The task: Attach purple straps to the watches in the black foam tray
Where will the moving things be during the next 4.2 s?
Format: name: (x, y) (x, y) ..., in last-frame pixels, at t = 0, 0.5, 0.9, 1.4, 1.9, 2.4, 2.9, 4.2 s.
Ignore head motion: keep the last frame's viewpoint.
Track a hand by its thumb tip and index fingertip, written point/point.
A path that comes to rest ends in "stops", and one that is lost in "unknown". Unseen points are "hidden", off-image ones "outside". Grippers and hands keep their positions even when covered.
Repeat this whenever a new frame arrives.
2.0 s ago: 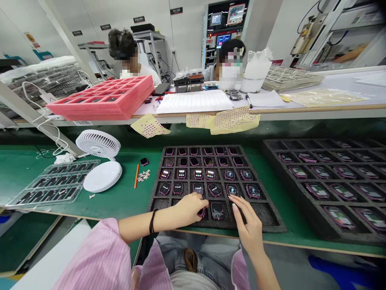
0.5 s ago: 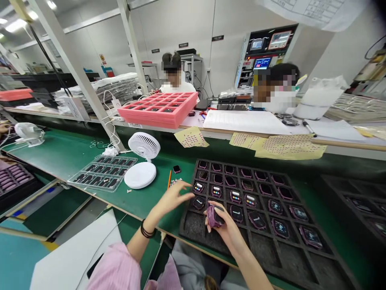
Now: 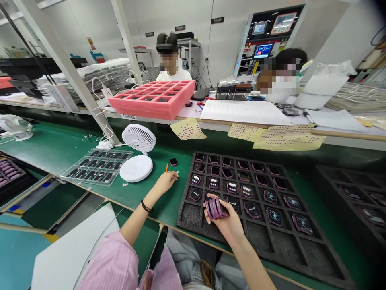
stack of purple watch bodies: (216, 209) (218, 208) (222, 211) (223, 218) (212, 221) (213, 217) (216, 213) (237, 209)
left hand: (174, 179)/(177, 179) (210, 213)/(209, 212) (212, 214)/(218, 216) (213, 229)/(215, 235) (205, 231)/(198, 219) (181, 178)/(180, 180) (178, 179)/(176, 179) (224, 201)/(234, 193)
right hand: (219, 200)/(210, 197) (221, 198)/(211, 197) (221, 199)/(215, 200) (221, 206)/(213, 209) (211, 208)/(202, 210) (214, 204)/(203, 196) (218, 202)/(209, 193) (241, 207)/(250, 191)

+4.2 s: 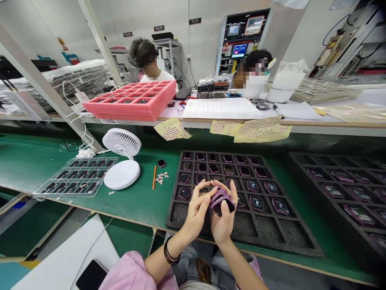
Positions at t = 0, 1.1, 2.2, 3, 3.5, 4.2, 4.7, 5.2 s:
stack of purple watch bodies: (221, 202) (217, 198) (224, 200) (219, 200) (214, 196) (214, 198) (215, 198) (220, 198)
left hand: (208, 197)/(216, 188) (169, 176)/(168, 178) (215, 196)/(218, 188) (211, 210)/(215, 193) (161, 183)/(161, 181) (207, 193)/(208, 189) (210, 192)/(212, 188) (212, 200)/(220, 193)
right hand: (223, 200)/(231, 183) (220, 193)/(222, 178) (226, 196)/(232, 181) (219, 197)/(225, 182) (218, 192)/(220, 178) (213, 194)/(218, 180) (214, 196)/(222, 182) (220, 196)/(227, 181)

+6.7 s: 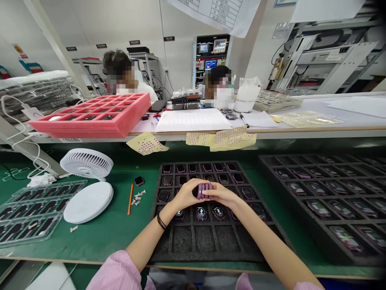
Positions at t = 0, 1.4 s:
left hand: (209, 200)/(209, 184) (189, 177)/(192, 171)

